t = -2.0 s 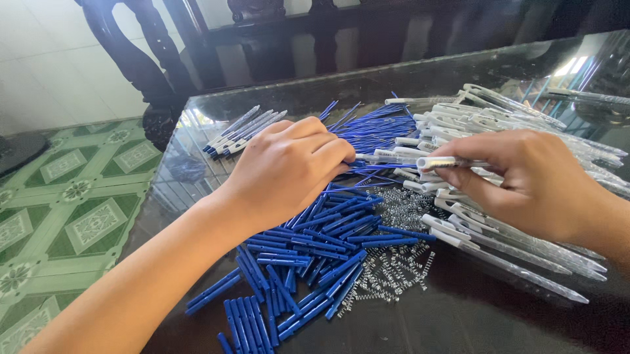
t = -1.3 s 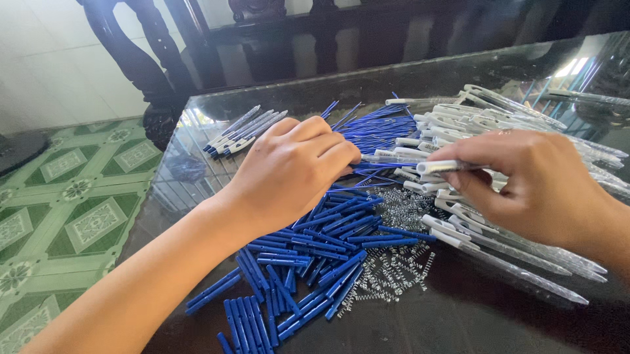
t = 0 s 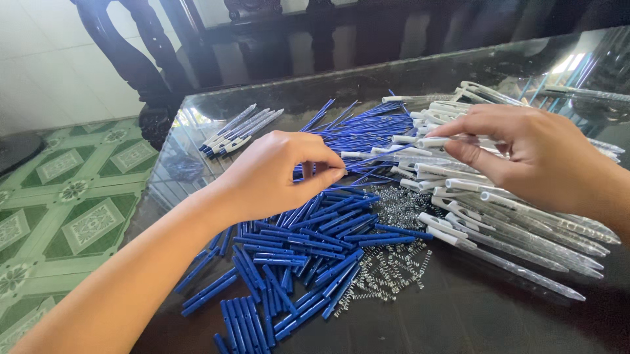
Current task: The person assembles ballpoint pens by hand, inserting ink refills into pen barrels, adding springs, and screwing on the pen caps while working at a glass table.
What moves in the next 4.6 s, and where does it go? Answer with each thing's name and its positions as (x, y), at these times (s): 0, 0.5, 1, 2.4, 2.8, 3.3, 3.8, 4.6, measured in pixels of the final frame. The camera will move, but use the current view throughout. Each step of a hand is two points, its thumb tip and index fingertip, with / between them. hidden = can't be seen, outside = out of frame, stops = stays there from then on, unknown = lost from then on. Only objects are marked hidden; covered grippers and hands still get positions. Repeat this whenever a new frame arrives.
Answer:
clear pen barrel with white clip: (448, 144) (413, 181) (425, 170) (409, 178) (190, 122) (214, 129) hidden hidden
blue plastic pen plunger: (317, 167) (362, 176) (360, 167) hidden hidden hidden hidden hidden
left hand: (338, 173)/(340, 179) (375, 190)/(380, 171) (360, 181)/(362, 152) (378, 188)/(357, 188) (187, 119)/(169, 148) (199, 125)/(187, 137) (377, 229)/(375, 215) (399, 208)/(390, 202)
right hand: (448, 149)/(431, 140) (421, 187)/(389, 169) (421, 177)/(416, 156) (418, 190)/(410, 166) (471, 144)/(465, 105) (456, 158)/(455, 134) (452, 151)/(456, 141) (425, 148)/(432, 154)

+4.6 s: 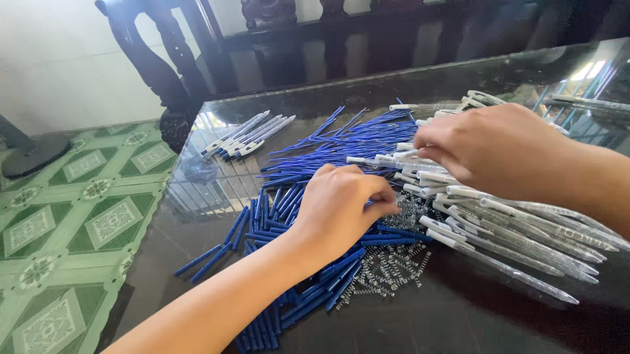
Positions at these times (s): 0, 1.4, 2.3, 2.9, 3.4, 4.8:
clear pen barrel with white clip: (425, 149) (432, 176) (428, 175) (429, 167) (422, 173) (436, 152)
small metal spring: hidden (390, 198) (393, 173) (388, 163) hidden hidden
left hand: (397, 209)/(389, 203) (394, 207)/(394, 187) (386, 179)/(394, 170) (379, 171)/(386, 167) (390, 184)/(398, 161) (321, 159)/(329, 152)
right hand: (424, 153)/(432, 159) (408, 192)/(410, 190) (411, 189)/(395, 169) (412, 183)/(399, 165) (406, 188)/(399, 170) (410, 179)/(413, 156)

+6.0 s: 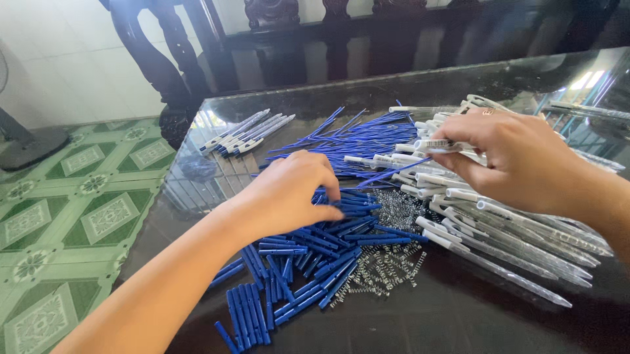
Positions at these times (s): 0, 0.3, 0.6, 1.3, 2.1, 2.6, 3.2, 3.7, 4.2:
clear pen barrel with white clip: (448, 147) (447, 149) (447, 146) (462, 133) (465, 159) (433, 207) (446, 168) (440, 172) (367, 216)
thin blue ink refill: (392, 174) (391, 174) (392, 173) (393, 153) (390, 181) (385, 208) (379, 179) (378, 183) hidden
blue plastic pen plunger: hidden (346, 191) (339, 188) (338, 168) (336, 197) (351, 220) (315, 197) (316, 199) (333, 225)
left hand: (343, 219)/(336, 205) (353, 200)/(353, 194) (358, 198)/(356, 188) (359, 175)/(359, 173) (349, 207)/(362, 191) (360, 223)/(375, 211) (334, 197)/(344, 197) (337, 197)/(345, 200) (361, 225)/(370, 180)
right hand: (434, 156)/(438, 162) (434, 158)/(437, 163) (436, 155)/(442, 161) (442, 145)/(448, 146) (452, 166)/(441, 157) (426, 209)/(400, 203) (436, 185)/(411, 169) (431, 187)/(406, 166) (392, 235)/(374, 201)

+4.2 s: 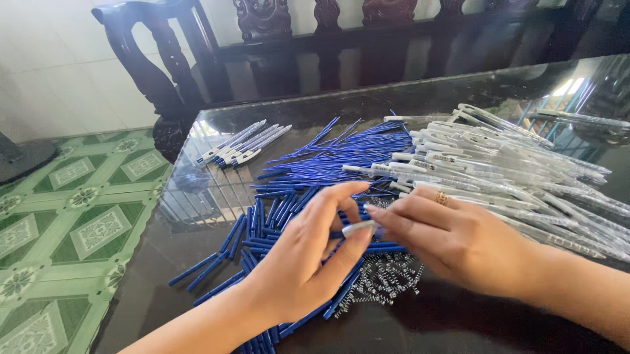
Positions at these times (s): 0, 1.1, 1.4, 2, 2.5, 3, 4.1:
clear pen barrel with white clip: (372, 226) (384, 223) (385, 224) (307, 134) (257, 157) (260, 163) (260, 163)
left hand: (364, 234)/(371, 190) (366, 236)/(340, 234) (367, 241)/(346, 237) (274, 156)/(263, 163) (228, 163)/(211, 157) (390, 289)/(369, 262) (385, 270)/(378, 265)
right hand: (394, 242)/(376, 210) (410, 231)/(387, 209) (407, 232)/(386, 212) (429, 180)/(425, 104) (448, 157)/(447, 131) (422, 192)/(425, 177) (421, 179)/(408, 168)

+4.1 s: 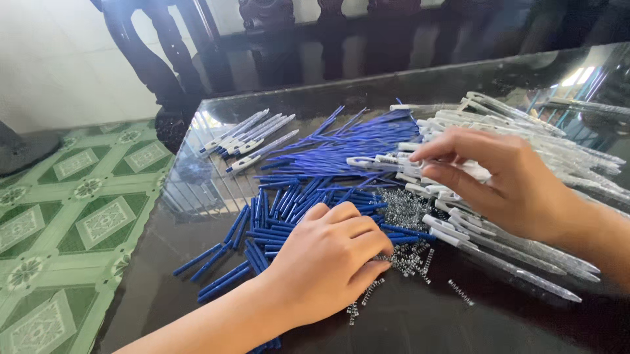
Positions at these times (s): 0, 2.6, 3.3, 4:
clear pen barrel with white clip: (448, 163) (441, 250) (425, 241) (417, 247)
left hand: (389, 263)/(382, 259) outside (378, 252)/(378, 246) (380, 253)/(386, 250)
right hand: (428, 171)/(414, 160) (430, 267)/(412, 270) (416, 254)/(370, 231) (418, 262)/(375, 219)

